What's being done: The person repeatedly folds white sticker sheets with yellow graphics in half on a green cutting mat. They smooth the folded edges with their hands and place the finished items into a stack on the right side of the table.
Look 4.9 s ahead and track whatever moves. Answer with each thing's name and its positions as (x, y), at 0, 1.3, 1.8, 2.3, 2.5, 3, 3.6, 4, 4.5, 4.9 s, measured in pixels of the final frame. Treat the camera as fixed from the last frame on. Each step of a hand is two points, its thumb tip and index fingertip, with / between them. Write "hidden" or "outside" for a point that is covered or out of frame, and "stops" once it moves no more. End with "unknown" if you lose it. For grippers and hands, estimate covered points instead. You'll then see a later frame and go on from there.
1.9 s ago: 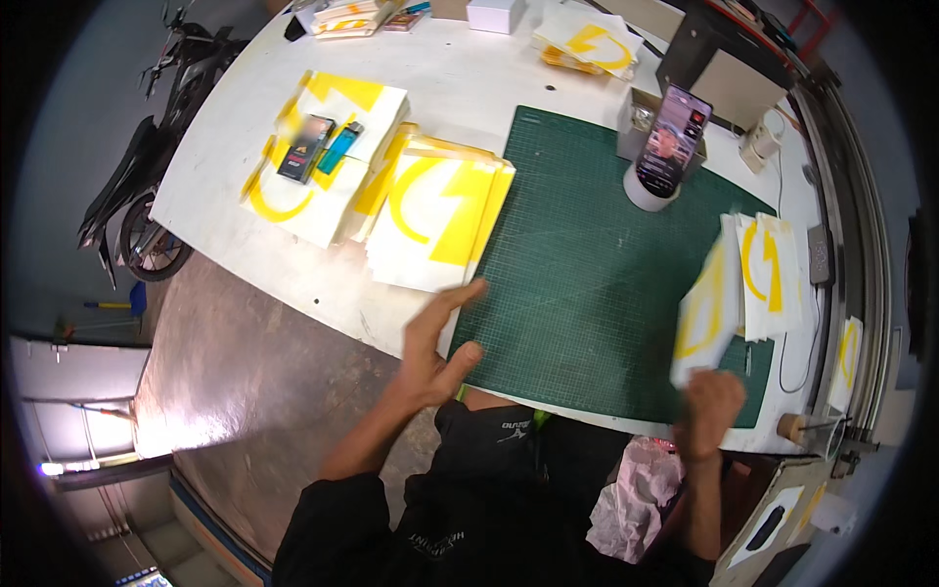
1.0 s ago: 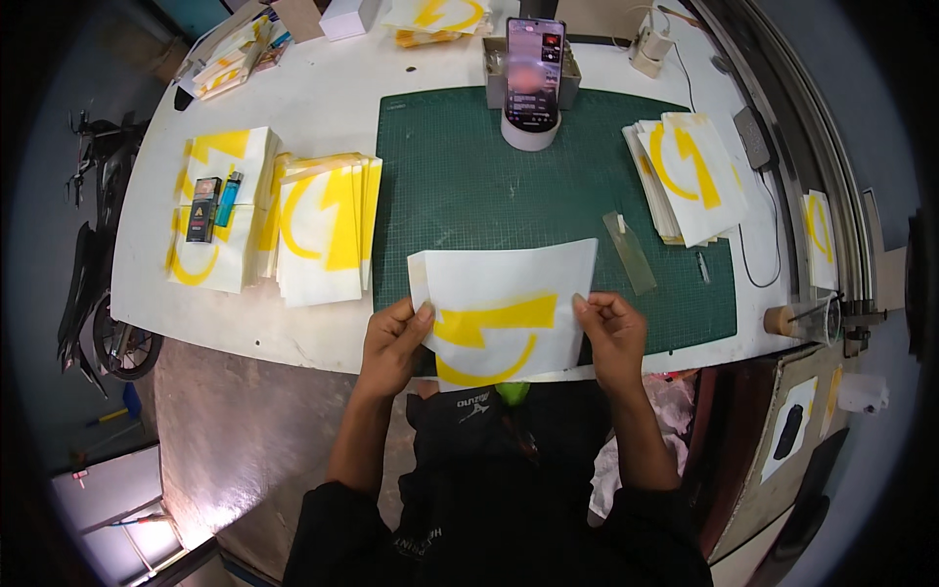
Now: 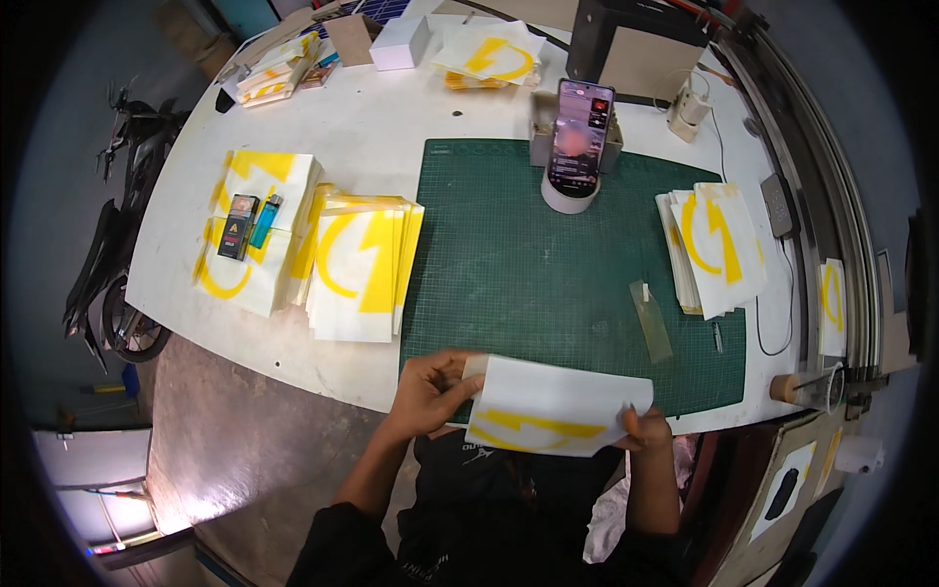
white paper sleeve with yellow logo: (558, 406) (553, 332) (547, 317) (542, 320) (544, 319) (541, 329) stops
left hand: (479, 381)/(484, 359) (499, 343)/(490, 284) (495, 353)/(496, 318) (513, 386)/(533, 355) (503, 382)/(532, 357) (507, 419)/(515, 370) (530, 427)/(534, 374) (512, 424)/(515, 371) (537, 422)/(535, 382) (496, 381)/(519, 352)
right hand: (634, 419)/(591, 389) (590, 399)/(621, 327) (579, 349)/(612, 314) (578, 395)/(581, 376) (574, 386)/(571, 368) (567, 410)/(575, 390) (581, 416)/(592, 390) (555, 421)/(567, 392) (567, 414)/(570, 389) (561, 385)/(562, 346)

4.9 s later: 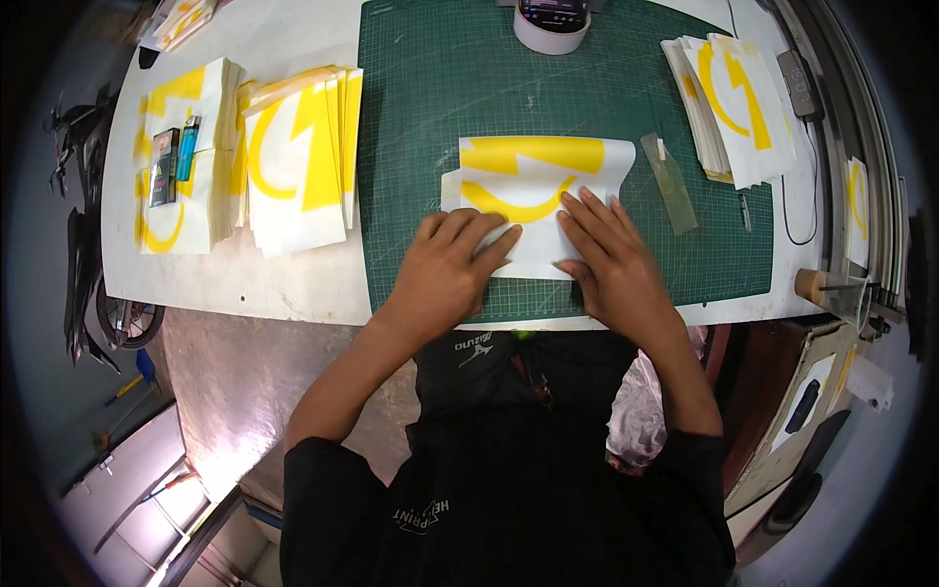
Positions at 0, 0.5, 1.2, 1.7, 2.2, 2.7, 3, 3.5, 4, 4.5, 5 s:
white paper sleeve with yellow logo: (537, 203) (533, 197) (539, 199) (533, 214) (529, 224) (529, 222) (529, 223) (530, 225) stops
left hand: (487, 266)/(511, 227) (494, 256)/(496, 129) (466, 278)/(492, 129) (484, 270)/(514, 243) (511, 308)/(507, 261) (509, 307)/(506, 260) (511, 301)/(513, 254) (487, 291)/(470, 240) (556, 328)/(543, 266) (519, 278)/(521, 221) (508, 273)/(488, 186)
right hand: (567, 265)/(564, 216) (566, 278)/(563, 149) (600, 275)/(617, 138) (567, 272)/(564, 247) (552, 299)/(561, 264) (554, 298)/(562, 266) (535, 300)/(542, 255) (601, 284)/(612, 251) (540, 203)/(548, 201) (543, 179)/(556, 179) (479, 281)/(495, 208)

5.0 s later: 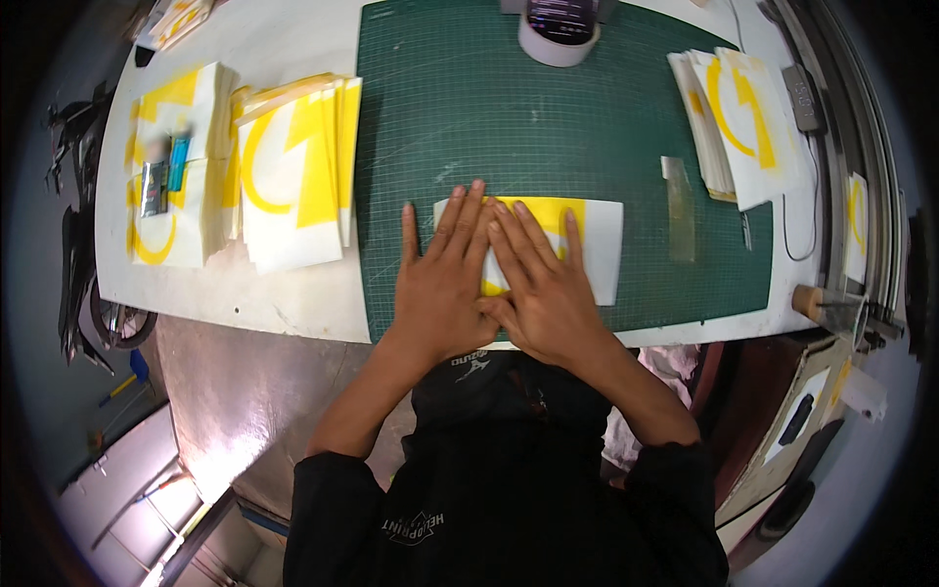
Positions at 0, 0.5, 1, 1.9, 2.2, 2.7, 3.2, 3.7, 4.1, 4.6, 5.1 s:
white paper sleeve with yellow logo: (528, 249) (534, 250) (529, 246) (539, 248) (552, 260) (552, 247) (548, 246) (548, 246) (548, 237) stops
clear plastic strip: (679, 210) (680, 209) (602, 231) (651, 272) (651, 246) (539, 337) (511, 348) (534, 342) (543, 302) (552, 253) (629, 297)
left hand: (506, 289)/(488, 202) (523, 280)/(481, 194) (513, 276)/(476, 191) (514, 281)/(471, 193) (527, 281)/(473, 216) (527, 241)/(541, 208) (521, 255)/(527, 191) (527, 270)/(526, 190) (509, 305)/(540, 210) (504, 306)/(541, 209) (530, 303)/(515, 211)
right hand: (478, 299)/(495, 225) (659, 217)/(693, 199) (601, 238)/(618, 207) (643, 280)/(663, 258) (651, 271)/(655, 250) (560, 356)/(553, 335) (524, 358)/(518, 346) (547, 359)/(539, 342) (532, 305)/(521, 277) (568, 267)/(565, 238) (625, 304)/(640, 280)

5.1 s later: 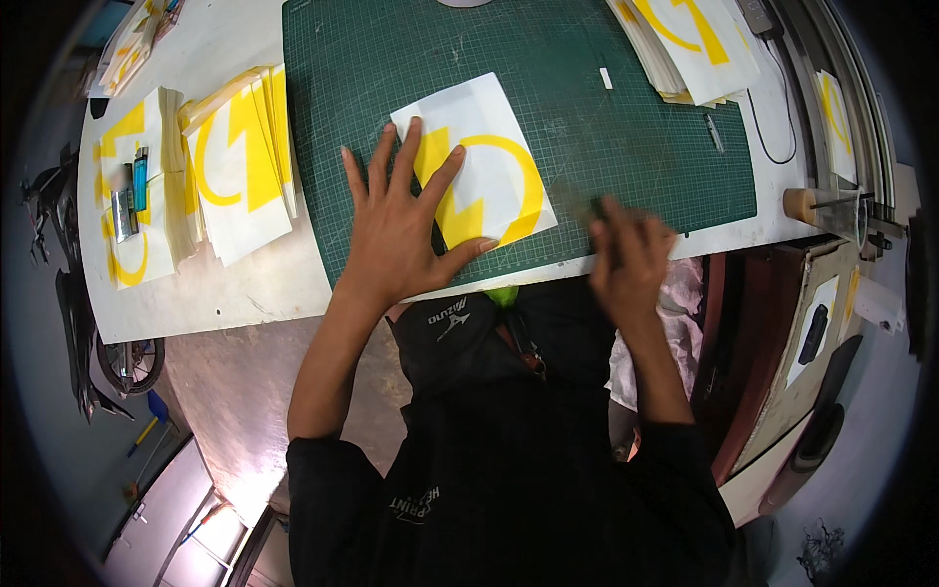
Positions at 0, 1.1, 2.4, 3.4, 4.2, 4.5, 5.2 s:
white paper sleeve with yellow logo: (477, 164) (463, 211) (687, 20) (694, 23) stops
clear plastic strip: (597, 217) (633, 162) stops
left hand: (492, 243)/(457, 151) (492, 277)/(446, 210) (309, 185)/(263, 163) (411, 247)/(431, 241) (429, 244)/(432, 250) (402, 246)/(418, 261) (419, 284)/(420, 257)
right hand: (598, 229)/(606, 199) (555, 262)/(591, 223) (693, 86)/(701, 72) (597, 214)/(591, 183) (624, 249)/(600, 202) (669, 290)/(621, 244) (540, 290)/(492, 292)

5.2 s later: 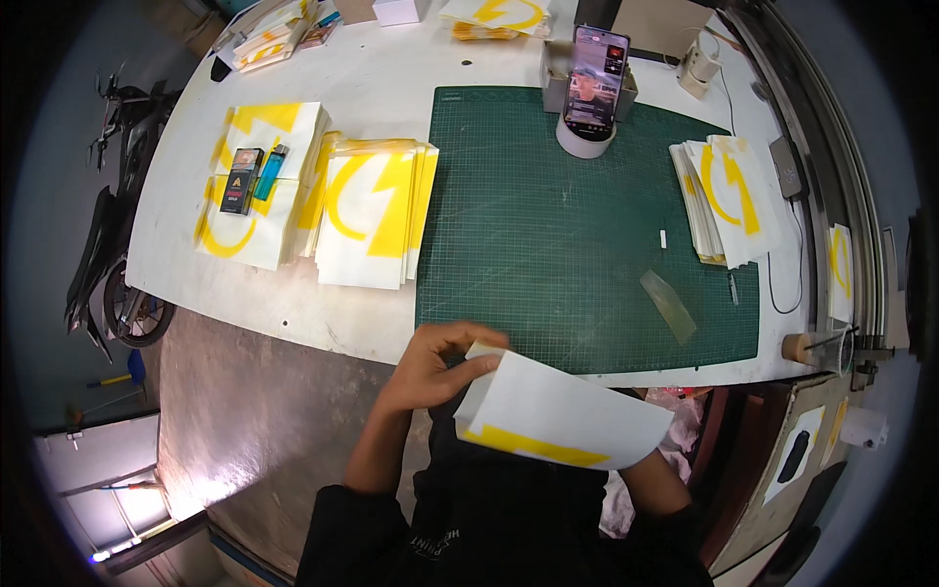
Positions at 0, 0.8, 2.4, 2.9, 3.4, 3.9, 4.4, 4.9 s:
left hand: (496, 363)/(501, 343) (506, 308)/(521, 300) (517, 339)/(540, 313) (513, 367)/(513, 317) (516, 361)/(511, 314) (517, 353)/(539, 325) (514, 347)/(532, 277) (509, 347)/(531, 228)
right hand: (576, 392)/(535, 387) (623, 324)/(599, 315) (579, 342)/(578, 326) (571, 362)/(581, 340) (585, 368)/(601, 342) (572, 347)/(578, 320) (571, 351)/(588, 279) (545, 356)/(544, 236)

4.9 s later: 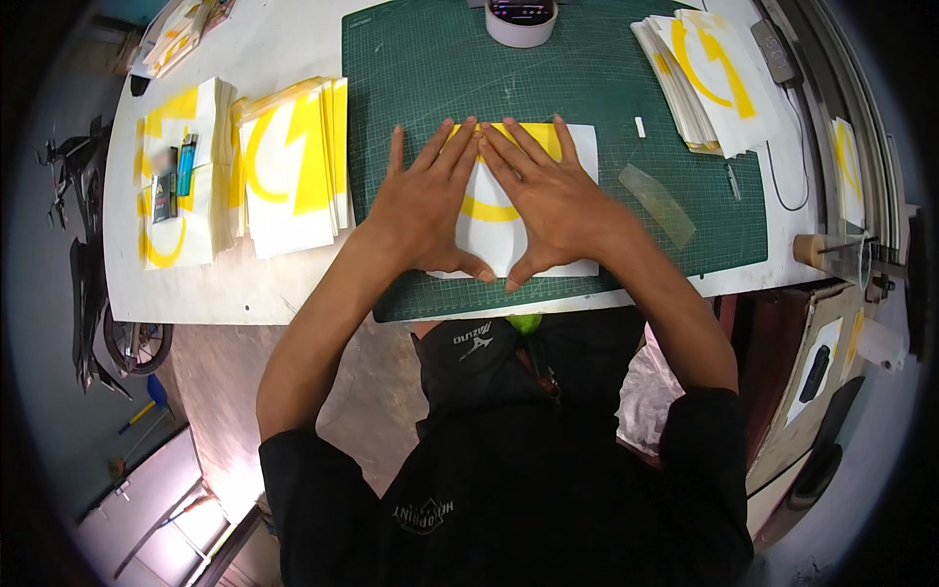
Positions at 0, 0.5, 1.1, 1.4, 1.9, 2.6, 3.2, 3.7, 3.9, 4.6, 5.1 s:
left hand: (480, 277)/(477, 138) (493, 263)/(477, 143) (490, 256)/(497, 235) (479, 282)/(499, 262) (446, 261)/(479, 219) (495, 279)/(494, 240) (494, 282)/(492, 244) (479, 273)/(475, 234) (491, 270)/(466, 230) (527, 267)/(526, 221) (520, 251)/(483, 184)
right hand: (523, 281)/(494, 144) (632, 216)/(664, 173) (569, 248)/(558, 235) (578, 268)/(567, 252) (572, 239)/(571, 224) (548, 278)/(549, 243) (547, 281)/(550, 246) (556, 264)/(563, 226) (589, 254)/(600, 221) (531, 182)/(542, 172) (531, 244)/(539, 187)

